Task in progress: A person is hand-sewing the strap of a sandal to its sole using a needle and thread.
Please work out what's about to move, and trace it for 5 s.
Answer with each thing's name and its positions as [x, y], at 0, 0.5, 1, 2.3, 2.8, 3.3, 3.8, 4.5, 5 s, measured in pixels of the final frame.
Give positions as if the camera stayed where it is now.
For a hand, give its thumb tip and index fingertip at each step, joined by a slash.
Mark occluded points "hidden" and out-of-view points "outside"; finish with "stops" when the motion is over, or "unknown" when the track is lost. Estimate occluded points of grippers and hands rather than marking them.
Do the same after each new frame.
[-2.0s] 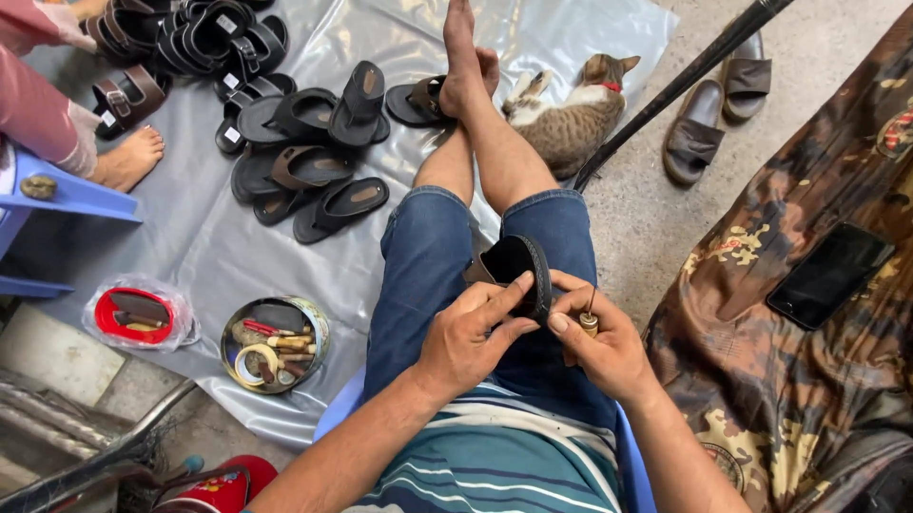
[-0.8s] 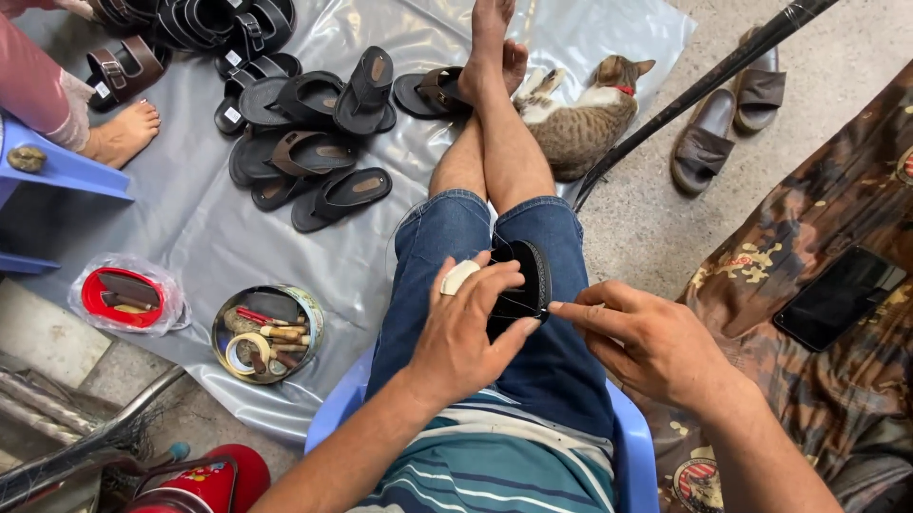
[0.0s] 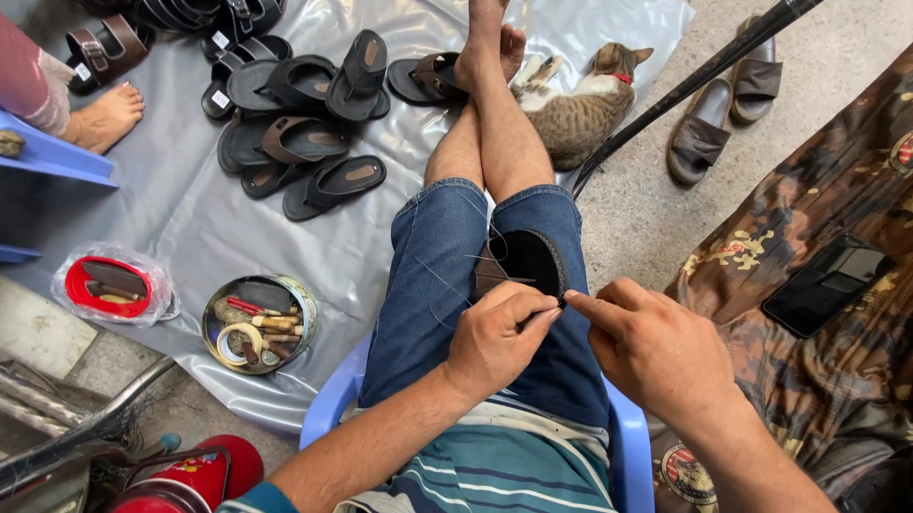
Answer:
thin white sewing thread: [431, 271] [432, 270] [436, 272] hidden [529, 300] [524, 299] [537, 302] hidden hidden
left hand: [554, 307]/[558, 303] [548, 306]/[552, 300] [545, 308]/[548, 299] [524, 299]/[557, 280] [511, 320]/[527, 265] [508, 285]/[519, 274] [499, 306]/[515, 299] [538, 306]/[544, 279] [546, 315]/[548, 306]
right hand: [600, 325]/[569, 302] [585, 309]/[564, 297] [575, 309]/[566, 301] [571, 310]/[570, 275] [575, 314]/[560, 321] [889, 249]/[903, 256] [570, 318]/[564, 271] [563, 313]/[560, 309] [571, 314]/[564, 288]

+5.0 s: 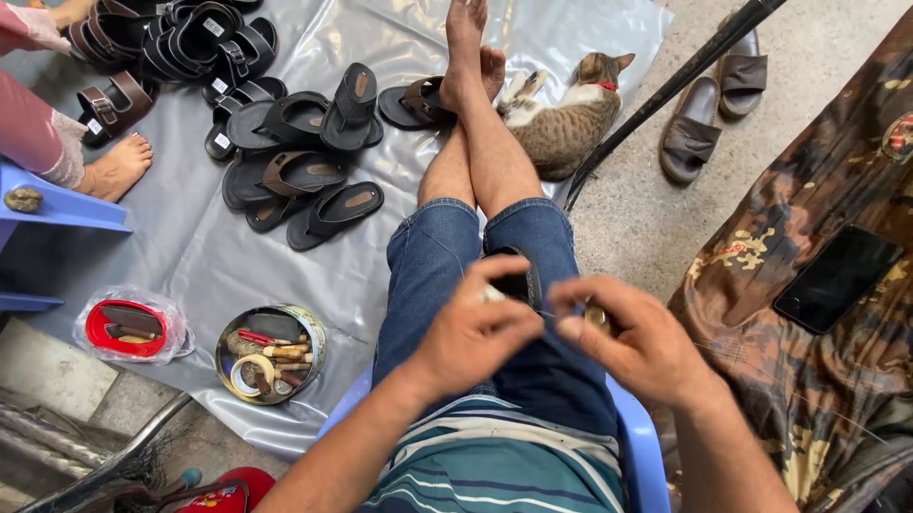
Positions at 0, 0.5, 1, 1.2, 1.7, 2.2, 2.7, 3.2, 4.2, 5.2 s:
black flip-flop with brown strap: [512, 276] [512, 276] [505, 277] [505, 276] [511, 276] [510, 277] [516, 299] [519, 289] [513, 290] [510, 288]
wooden-handled sewing awl: [595, 316] [564, 300] hidden hidden hidden hidden hidden hidden [622, 318] [559, 340]
thin white sewing thread: hidden [511, 304] [430, 285] [430, 283] [441, 289] [444, 292] [526, 344] hidden hidden hidden
left hand: [536, 327]/[537, 317] [497, 307]/[498, 286] [535, 324]/[527, 310] [535, 324]/[527, 309] [556, 318]/[553, 312] [553, 319]/[555, 313] [500, 360]/[497, 356] [533, 336]/[546, 307] [544, 325]/[566, 306] [509, 340]/[515, 284]
right hand: [557, 324]/[549, 298] [592, 325]/[554, 297] [586, 324]/[546, 300] [585, 323]/[545, 299] [594, 321]/[568, 299] [577, 313]/[562, 308] [578, 337]/[565, 331] [578, 339]/[563, 329] [664, 367]/[613, 311] [528, 340]/[517, 325]

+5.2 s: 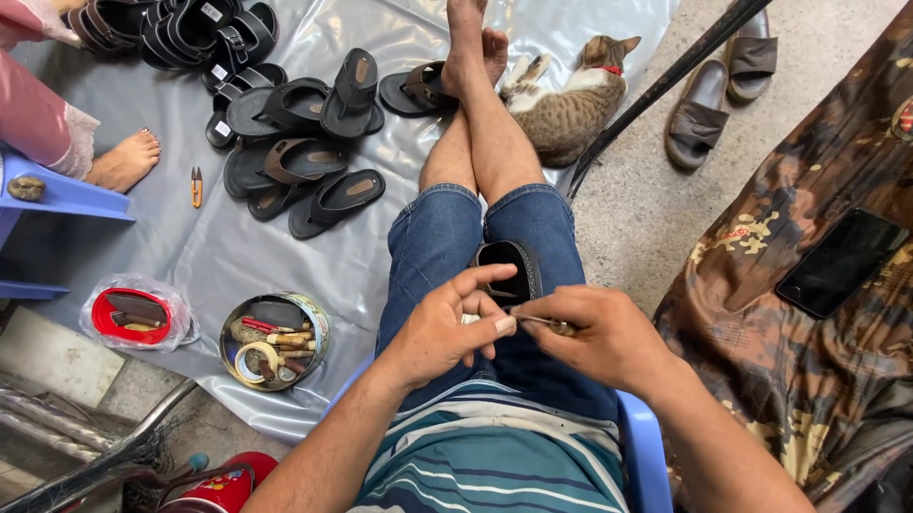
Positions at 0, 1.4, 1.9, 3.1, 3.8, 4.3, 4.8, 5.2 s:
black flip-flop with brown strap: [506, 274] [508, 272] [511, 274] [637, 104] [582, 120] [516, 250] [507, 239] [503, 240]
wooden-handled sewing awl: [556, 325] [597, 310] [601, 306] [645, 240] [605, 251] [576, 259] [558, 233] [555, 274]
thin white sewing thread: hidden [536, 311] [546, 309] [537, 248] [530, 275] [447, 302] hidden hidden
left hand: [506, 326]/[511, 270] [498, 344]/[521, 334] [527, 299]/[533, 284] [417, 283]/[402, 267] [548, 294]/[545, 260] [290, 262]/[293, 249] [517, 300]/[512, 260] [539, 305]/[533, 291]
right hand: [525, 326]/[514, 311] [558, 312]/[550, 310] [558, 310]/[556, 304] [611, 218]/[629, 208] [569, 241]/[587, 227] [536, 267]/[552, 223] [515, 232]/[528, 200] [580, 289]/[554, 266]

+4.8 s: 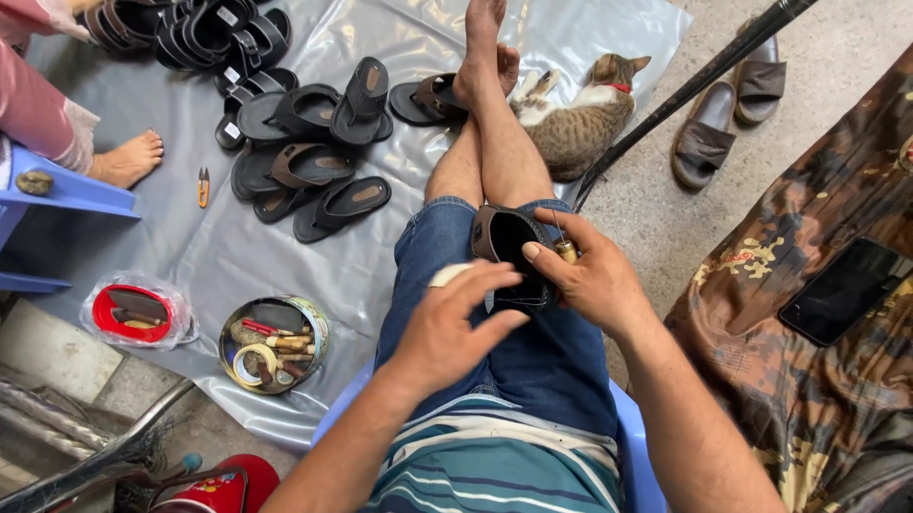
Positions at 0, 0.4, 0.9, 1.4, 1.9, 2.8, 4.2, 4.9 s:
wooden-handled sewing awl: [565, 251] [561, 293] hidden hidden hidden hidden hidden hidden
left hand: [521, 317]/[518, 276] [543, 322]/[538, 308] [535, 314]/[533, 305] [547, 309]/[547, 304] [544, 307]/[545, 301] [518, 308]/[552, 284] [538, 323]/[534, 313] [533, 309]/[556, 287]
right hand: [522, 247]/[536, 215] [585, 309]/[561, 285] [586, 320]/[555, 304] [592, 320]/[562, 302] [571, 305]/[558, 299] [589, 323]/[562, 306] [566, 310]/[564, 313] [604, 353]/[560, 308]

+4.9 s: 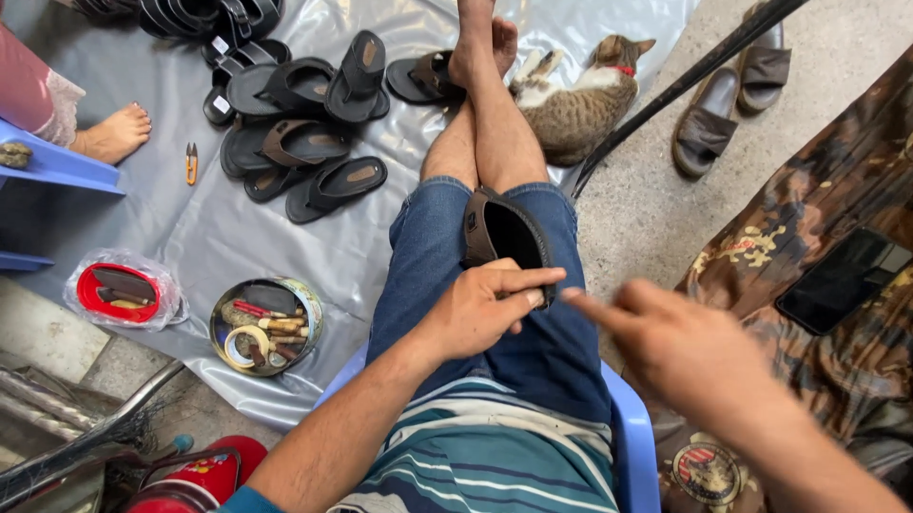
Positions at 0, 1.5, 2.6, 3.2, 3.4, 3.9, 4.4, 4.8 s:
wooden-handled sewing awl: hidden [847, 225] [609, 301] [561, 289] hidden hidden hidden [564, 288]
thin white sewing thread: hidden [532, 296] [547, 296] [491, 286] [512, 290] [433, 280] [433, 280] [528, 305]
left hand: [538, 295]/[561, 273] [478, 305]/[493, 293] [525, 278]/[533, 273] [341, 236]/[304, 215] [494, 299]/[508, 281] [542, 308]/[540, 301] [545, 302]/[545, 298] [517, 316]/[517, 312]
right hand: [609, 340]/[565, 294] [793, 184]/[787, 178] [572, 297]/[556, 293] [579, 312]/[550, 285] [579, 311]/[547, 293] [588, 314]/[552, 293] [577, 305]/[558, 293] [580, 304]/[563, 291]

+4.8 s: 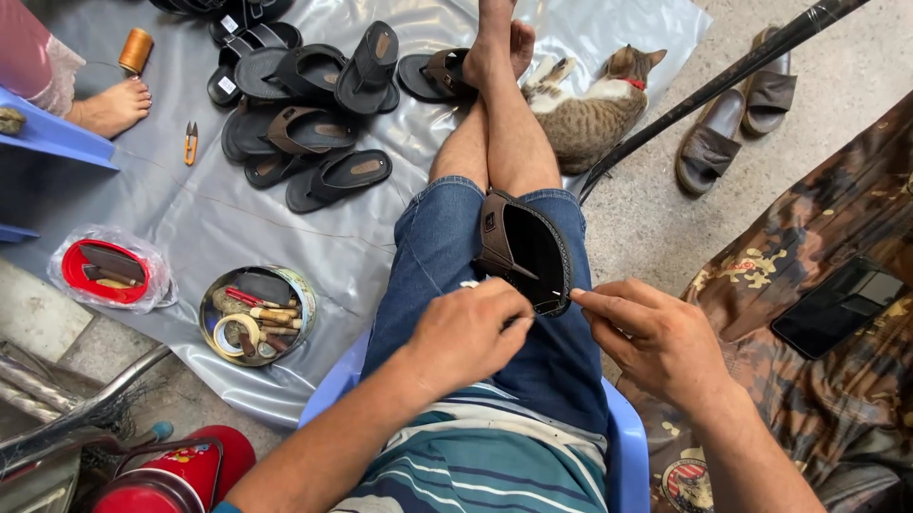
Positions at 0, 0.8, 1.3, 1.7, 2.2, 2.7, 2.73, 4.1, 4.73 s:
wooden-handled sewing awl: [575, 299] [591, 312] [601, 321] [643, 303] [691, 282] [614, 312] [614, 315] hidden hidden
thin white sewing thread: [536, 313] hidden hidden hidden [545, 305] [537, 307] [536, 307] hidden [442, 286]
left hand: [525, 324]/[525, 320] [549, 302]/[577, 288] [525, 322]/[539, 265] [529, 315]/[532, 265] [498, 325]/[514, 321] [528, 360]/[535, 291] [533, 356]/[537, 291] [541, 315]/[541, 300] [552, 315]/[555, 308]
right hand: [589, 316]/[574, 302] [635, 363]/[596, 313] [564, 326]/[565, 324] [532, 325]/[528, 310] [652, 273]/[659, 231] [566, 317]/[564, 290] [565, 317]/[564, 295] [590, 317]/[557, 300] [597, 323]/[566, 304]

